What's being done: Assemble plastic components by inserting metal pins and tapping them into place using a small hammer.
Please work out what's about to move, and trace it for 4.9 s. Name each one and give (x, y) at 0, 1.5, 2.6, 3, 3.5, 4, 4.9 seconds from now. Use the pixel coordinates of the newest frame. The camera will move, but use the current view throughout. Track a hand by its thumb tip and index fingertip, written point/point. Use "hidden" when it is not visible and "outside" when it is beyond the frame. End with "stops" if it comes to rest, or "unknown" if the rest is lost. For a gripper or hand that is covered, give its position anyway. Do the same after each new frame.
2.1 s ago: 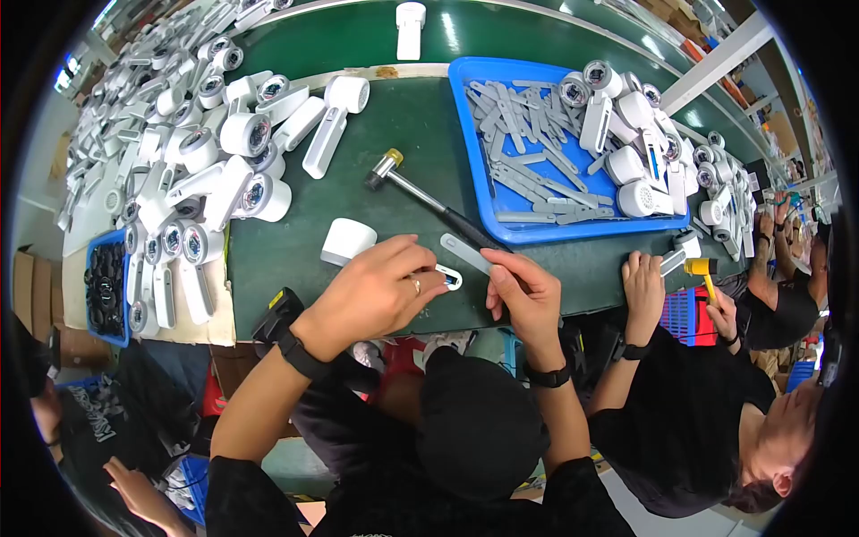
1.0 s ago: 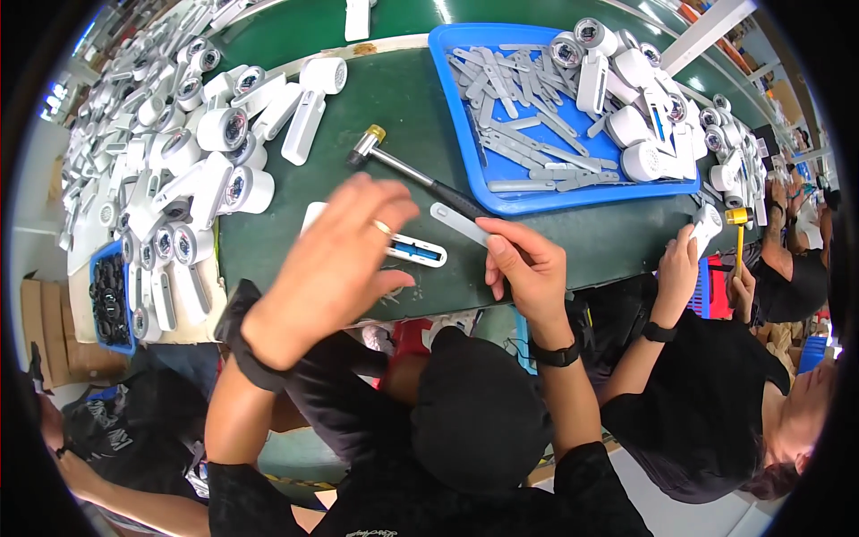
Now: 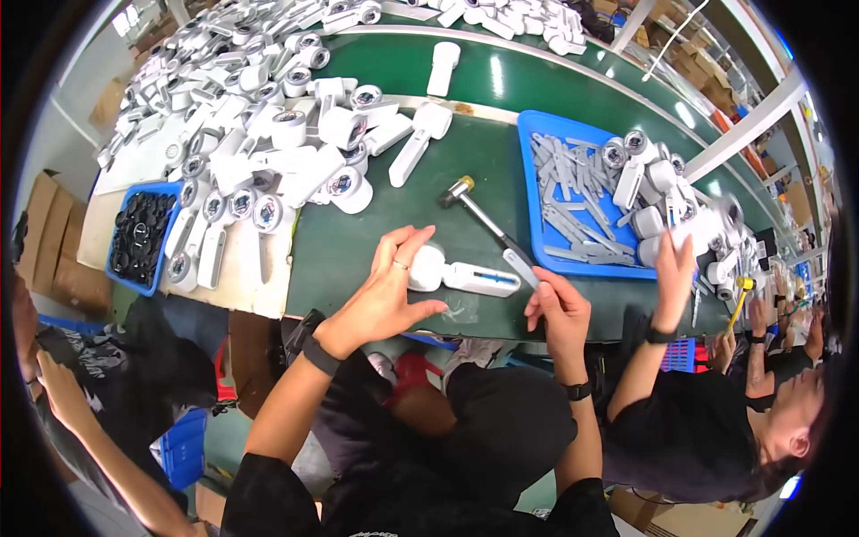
small hammer with yellow and black head: (489, 223) (489, 223) (489, 223) (488, 223) (527, 249) (535, 262) (527, 259)
white handheld fan body: (456, 275) (453, 273) (452, 270) (455, 270) (464, 251) (471, 259) (476, 248)
grey plastic cover strip: (522, 268) (478, 285) (484, 283) (487, 283) (454, 283) (452, 271) (456, 258)
left hand: (436, 298)/(433, 233) (446, 285)/(447, 264) (470, 290)/(482, 279) (475, 288)/(484, 279) (446, 279)/(466, 284) (436, 292)/(446, 268) (443, 277)/(452, 256)
right hand: (541, 286)/(533, 269) (503, 283)/(491, 284) (516, 268)/(515, 262) (498, 242)/(500, 231) (535, 276)/(522, 266) (541, 289)/(530, 271) (546, 314)/(530, 265)

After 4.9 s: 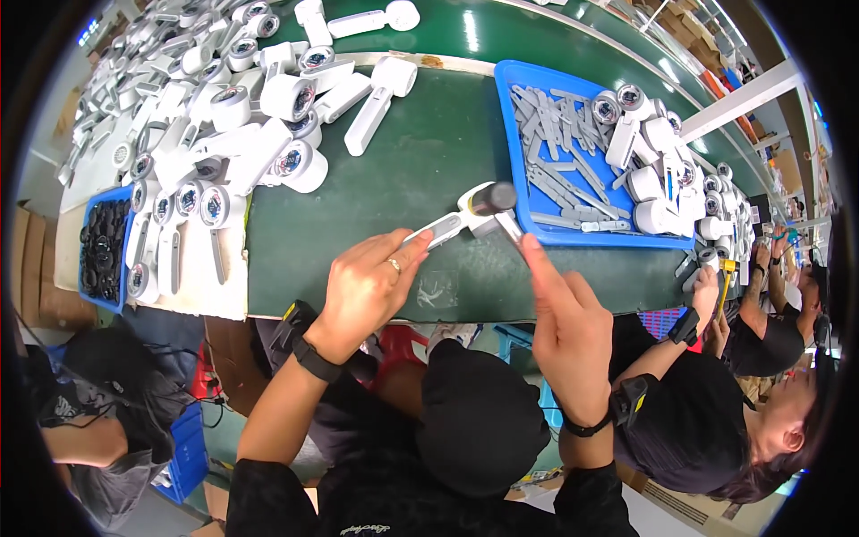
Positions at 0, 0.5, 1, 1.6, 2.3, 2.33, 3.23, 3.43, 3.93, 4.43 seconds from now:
small hammer with yellow and black head: (517, 238) (484, 251) (464, 253) (442, 260) (525, 231) (525, 227) (606, 253) (621, 257) (615, 252) (612, 248)
white handheld fan body: (456, 223) (454, 225) (454, 226) (458, 214) (485, 215) (479, 212) (438, 244) stops
left hand: (420, 257)/(429, 233) (423, 254)/(357, 178) (423, 259)/(352, 181) (417, 257)/(346, 184) (484, 236)/(499, 262) (487, 239)/(500, 265) (424, 244)/(409, 177) (512, 178)/(510, 145) (532, 111)/(549, 111) (560, 107)/(563, 96)
right hand: (539, 297)/(520, 243) (513, 295)/(485, 252) (500, 291)/(469, 248) (491, 291)/(451, 252) (499, 255)/(496, 255) (500, 253)/(498, 252) (567, 257)/(553, 238) (594, 257)/(578, 252) (584, 256)/(572, 250) (584, 250)/(572, 245)

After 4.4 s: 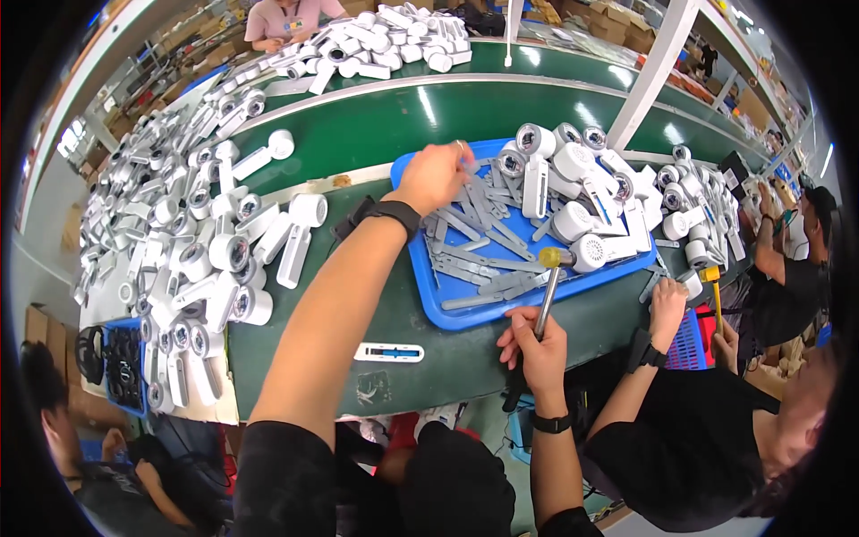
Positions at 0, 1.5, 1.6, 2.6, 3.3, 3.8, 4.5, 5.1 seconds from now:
small hammer with yellow and black head: (546, 305) (451, 317) (451, 317) (455, 303) (455, 297) (473, 368) (490, 362) (474, 370)
white handheld fan body: (362, 352) (362, 347) (361, 347) (381, 344) (381, 339) (362, 349) (378, 341) (356, 326)
grey plastic cover strip: (464, 158) (398, 346) (398, 346) (413, 342) (425, 341) (402, 349) (419, 344) (348, 334)
left hand: (466, 181)/(468, 168) (374, 356)/(360, 328) (374, 356)/(360, 329) (384, 356)/(375, 334) (398, 358)/(413, 346) (388, 359)/(397, 349) (403, 357)/(408, 344) (339, 361)/(349, 356)
right hand: (519, 316)/(509, 314) (426, 343)/(423, 337) (427, 343)/(424, 337) (435, 327)/(434, 328) (441, 328)/(433, 328) (477, 387)/(476, 357) (494, 389)/(492, 352) (480, 391)/(480, 358)

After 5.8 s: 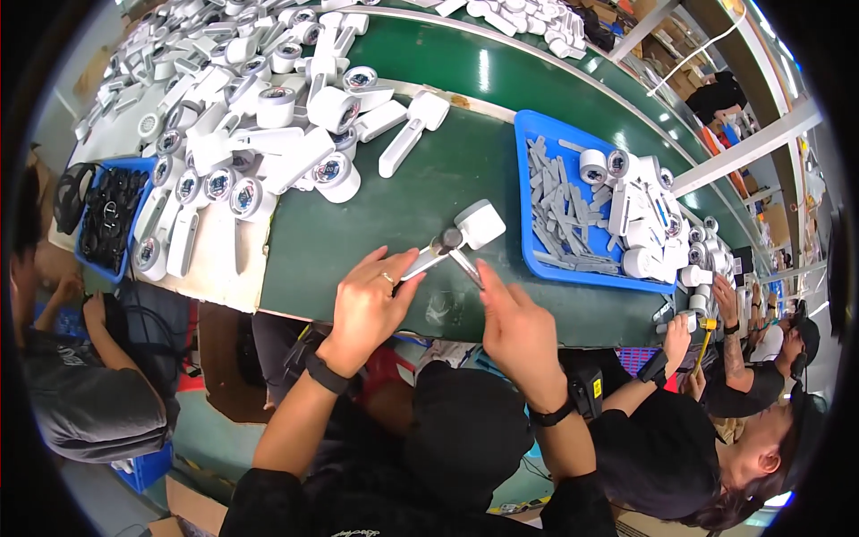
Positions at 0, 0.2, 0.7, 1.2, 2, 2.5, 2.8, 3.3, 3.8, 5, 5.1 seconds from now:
small hammer with yellow and black head: (475, 275) (475, 269) (531, 269) (540, 294) (544, 301) (529, 287) (581, 291) (566, 300) (578, 289) (586, 303) (587, 300)
white handheld fan body: (450, 242) (450, 239) (451, 238) (454, 229) (267, 46) hidden hidden hidden hidden hidden hidden
white handheld fan body: (621, 195) (621, 195) (621, 195) (621, 195) (621, 195) (621, 195) (621, 195) (603, 195) (434, 243) (450, 265) (450, 265)
grey plastic cover strip: (424, 259) (423, 257) (426, 254) (425, 238) (254, 55) hidden hidden hidden hidden hidden hidden
left hand: (420, 274)/(414, 250) (418, 273)/(413, 251) (416, 274)/(411, 251) (416, 252)/(402, 229) (250, 56)/(235, 61) (217, 74)/(216, 67) (530, 208)/(550, 161) (615, 185)/(609, 150) (412, 226)/(379, 209) (538, 211)/(550, 199) (537, 217)/(548, 207)
right hand: (494, 299)/(486, 265) (498, 297)/(495, 256) (524, 294)/(521, 268) (528, 307)/(523, 293) (531, 314)/(527, 302) (519, 304)/(515, 286) (567, 301)/(561, 294) (554, 302)/(552, 299) (564, 295)/(561, 294) (574, 302)/(573, 297) (574, 302)/(573, 297)

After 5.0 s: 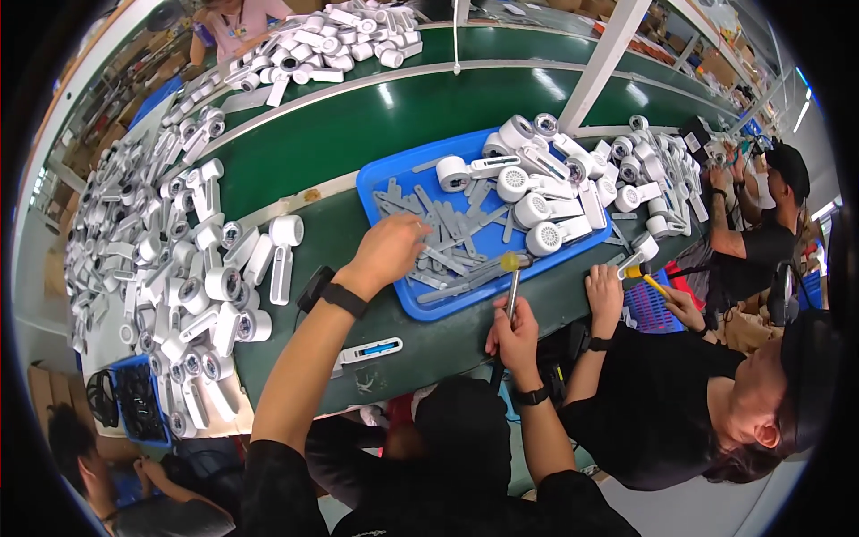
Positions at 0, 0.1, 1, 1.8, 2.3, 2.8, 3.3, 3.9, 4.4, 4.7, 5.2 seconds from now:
small hammer with yellow and black head: (510, 302) (511, 299) (506, 300) (503, 300) (507, 305) (514, 291) (445, 320) (408, 314) stops
grey plastic cover strip: hidden hidden hidden (301, 173) (253, 175) (253, 175) (253, 175) (253, 175) (253, 175) (253, 175) hidden
grey plastic cover strip: hidden hidden hidden hidden hidden (425, 196) (394, 339) (376, 340) (375, 344) stops
left hand: (421, 250)/(427, 232) (425, 254)/(431, 237) (434, 237)/(432, 228) (310, 182)/(305, 169) (493, 219)/(491, 208) (427, 220)/(414, 191) (405, 344)/(409, 341) (361, 359)/(343, 337) (360, 356)/(347, 340) (361, 359)/(351, 346) (357, 359)/(346, 353)
right hand: (496, 309)/(495, 303) (496, 309)/(496, 303) (493, 306)/(492, 303) (488, 311)/(486, 306) (492, 312)/(492, 307) (499, 300)/(497, 295) (424, 334)/(424, 329) (398, 334)/(403, 331) (398, 335)/(407, 334) (396, 336)/(404, 332) (393, 332)/(393, 335)

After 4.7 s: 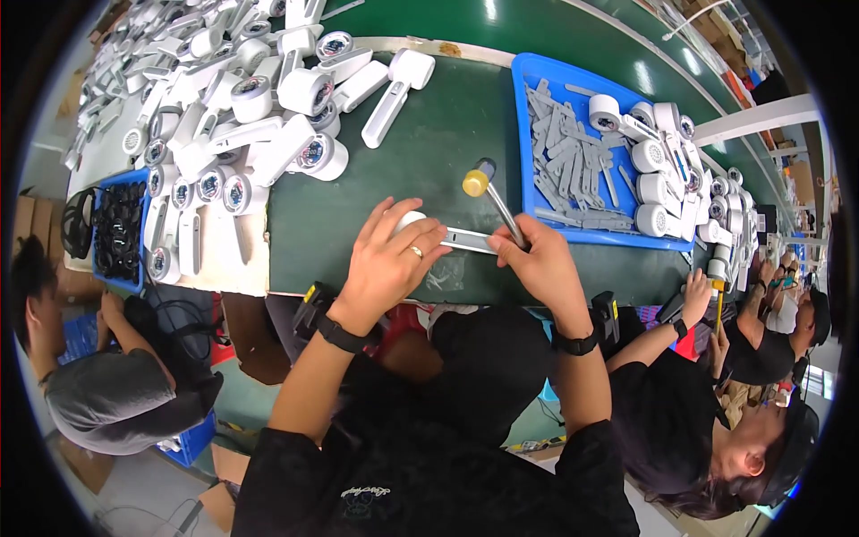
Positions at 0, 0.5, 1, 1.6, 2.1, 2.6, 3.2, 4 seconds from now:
small hammer with yellow and black head: (507, 217) (506, 220) (520, 217) (548, 259) (537, 276) (536, 274) (530, 236) (491, 224)
white handheld fan body: (444, 236) (435, 237) (445, 231) (439, 235) (448, 234) (444, 239) (472, 190) (467, 190)
grey plastic cover strip: (467, 239) (460, 241) (481, 237) (476, 241) (481, 240) (476, 244) (448, 205) (443, 210)
left hand: (440, 249)/(441, 230) (435, 248)/(433, 236) (460, 249)/(486, 237) (458, 251)/(472, 242) (465, 250)/(475, 242) (458, 249)/(471, 242) (439, 227)/(439, 202) (438, 226)/(444, 210)
right hand: (493, 241)/(499, 239) (489, 234)/(477, 237) (501, 227)/(490, 232) (544, 274)/(536, 254) (544, 300)/(551, 269) (542, 298)/(550, 266) (537, 264)/(540, 234) (511, 250)/(504, 215)

